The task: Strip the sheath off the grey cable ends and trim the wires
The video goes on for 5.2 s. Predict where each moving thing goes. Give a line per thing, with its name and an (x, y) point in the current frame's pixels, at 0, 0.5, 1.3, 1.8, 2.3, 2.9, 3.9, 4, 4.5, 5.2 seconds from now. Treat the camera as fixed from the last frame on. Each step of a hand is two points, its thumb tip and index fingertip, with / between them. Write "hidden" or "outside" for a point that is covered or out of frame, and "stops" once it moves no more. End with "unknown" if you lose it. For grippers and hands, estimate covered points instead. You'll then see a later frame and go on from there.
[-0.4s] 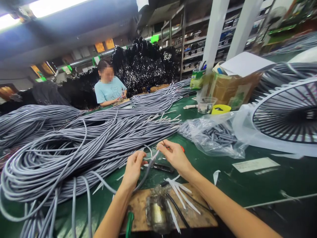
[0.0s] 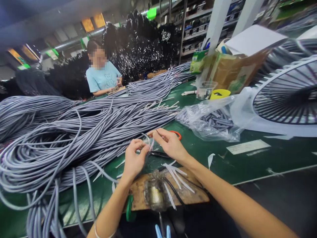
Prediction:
grey cable: (149, 149) (146, 147) (150, 141) (148, 140) (147, 142) (148, 142) (142, 139) (143, 140) (146, 140) (150, 143)
thin dark metal pick: (159, 135) (161, 137) (166, 131) (176, 126) (167, 140) (160, 148) hidden hidden hidden hidden
left hand: (149, 146)/(150, 150) (147, 139)/(146, 146) (156, 144)/(150, 140) (151, 142)/(150, 141) (153, 141)/(150, 141) (151, 143)/(145, 140) (143, 141)/(143, 136) (144, 141)/(144, 137) (147, 143)/(148, 138) (150, 145)/(153, 142)
right hand: (150, 134)/(148, 136) (146, 147)/(145, 135) (154, 137)/(156, 129) (167, 126)/(168, 123) (157, 134)/(157, 142) (153, 142)/(149, 145) (151, 131)/(153, 134) (151, 133)/(152, 136) (154, 135)/(155, 139) (153, 137)/(156, 142)

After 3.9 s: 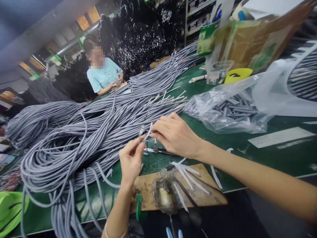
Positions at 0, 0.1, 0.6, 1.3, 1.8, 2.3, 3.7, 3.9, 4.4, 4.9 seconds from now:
grey cable: (144, 141) (146, 141) (149, 141) (153, 144) (151, 145) (154, 145) (152, 150) (148, 151) (133, 146) (150, 149)
left hand: (146, 143)/(146, 137) (147, 143)/(147, 137) (151, 144)/(151, 138) (154, 146)/(158, 143) (152, 143)/(153, 144) (155, 144)/(157, 144) (150, 138)/(149, 147) (146, 139)/(146, 148) (129, 138)/(131, 141) (145, 139)/(148, 145)
right hand: (153, 132)/(156, 134) (153, 134)/(156, 136) (157, 135)/(159, 139) (156, 137)/(161, 142) (158, 138)/(163, 143) (157, 140)/(164, 144) (154, 140)/(157, 146) (154, 146)/(159, 152) (153, 139)/(160, 133) (148, 146)/(152, 143)

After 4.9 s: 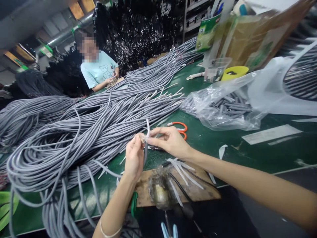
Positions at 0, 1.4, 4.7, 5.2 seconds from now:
grey cable: (146, 145) (142, 133) hidden hidden
thin dark metal pick: hidden (162, 133) (187, 118) (190, 116)
left hand: (141, 135)/(144, 141) (147, 126)/(149, 131) unknown
right hand: (144, 143)/(148, 139) (154, 128)/(154, 132) (164, 115)/(164, 120) (163, 114)/(165, 121)

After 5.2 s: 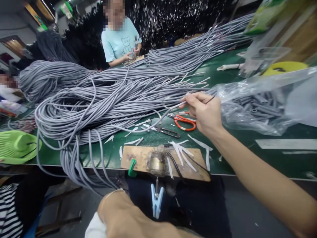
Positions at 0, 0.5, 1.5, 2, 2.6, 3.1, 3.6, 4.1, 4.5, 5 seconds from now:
grey cable: (176, 107) (178, 114) (172, 117) (164, 115) (165, 114) (160, 110) (161, 110) (163, 114) (162, 113) (160, 112)
thin dark metal pick: (211, 100) (214, 102) hidden hidden (193, 111) hidden hidden hidden (184, 124) hidden
right hand: (181, 94)/(181, 101) (185, 94)/(182, 108) (172, 105)/(174, 118) (173, 106)/(166, 112) (169, 106)/(175, 122) (162, 114)/(161, 129) (160, 114)/(163, 131) (185, 94)/(183, 112) (167, 113)/(162, 115) (168, 114)/(167, 123)

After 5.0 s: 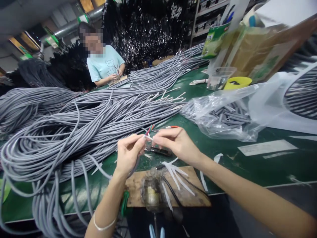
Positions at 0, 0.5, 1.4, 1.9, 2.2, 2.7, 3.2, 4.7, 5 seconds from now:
grey cable: (145, 138) (142, 136) (148, 144) (143, 138) (140, 144) (147, 145) (138, 136) (144, 140) (153, 145)
black thread snips: (159, 151) (159, 151) (159, 151) (153, 138) (155, 139) (161, 140) (168, 134) (163, 137) (166, 130)
white cable wrapping strip: (150, 138) (153, 132) (160, 130) (155, 127) (155, 137) (159, 132) (152, 151) stops
left hand: (146, 138)/(151, 140) (145, 138)/(149, 133) (147, 144)/(143, 139) (140, 144)/(153, 145) (140, 150)/(146, 161) (143, 152)/(151, 163) (140, 137)/(143, 129) (149, 138)/(147, 136) (157, 144)/(157, 147)
right hand: (153, 140)/(154, 148) (160, 127)/(160, 134) (158, 145)/(160, 138) (155, 139)/(151, 141) (151, 139)/(153, 147) (153, 143)/(151, 144) (150, 143)/(157, 146) (156, 142)/(157, 146) (154, 134)/(157, 141)

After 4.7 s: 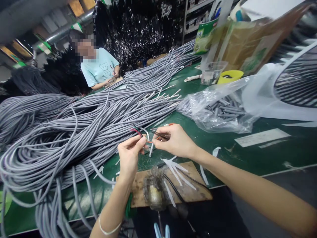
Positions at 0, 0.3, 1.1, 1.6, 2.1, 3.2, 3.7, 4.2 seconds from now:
grey cable: (143, 140) (152, 144) (145, 143) (132, 135) (136, 136) (143, 140) outside outside
black thread snips: (161, 136) (164, 129) (171, 158) stops
orange-handled scissors: (171, 125) (171, 125) (169, 136) (165, 126) (167, 132) (162, 147) (165, 137) (167, 137)
left hand: (148, 137)/(146, 136) (156, 143)/(156, 146) (150, 146)/(149, 144) (136, 135)/(138, 133) (136, 137)/(143, 138) (143, 142)/(150, 142) outside (111, 167)/(115, 163)
right hand: (155, 141)/(156, 145) (152, 133)/(156, 140) (166, 131)/(166, 132) (167, 127)/(166, 127) (151, 129)/(162, 132) (150, 143)/(160, 142) (167, 135)/(167, 136) (168, 153)/(167, 154)

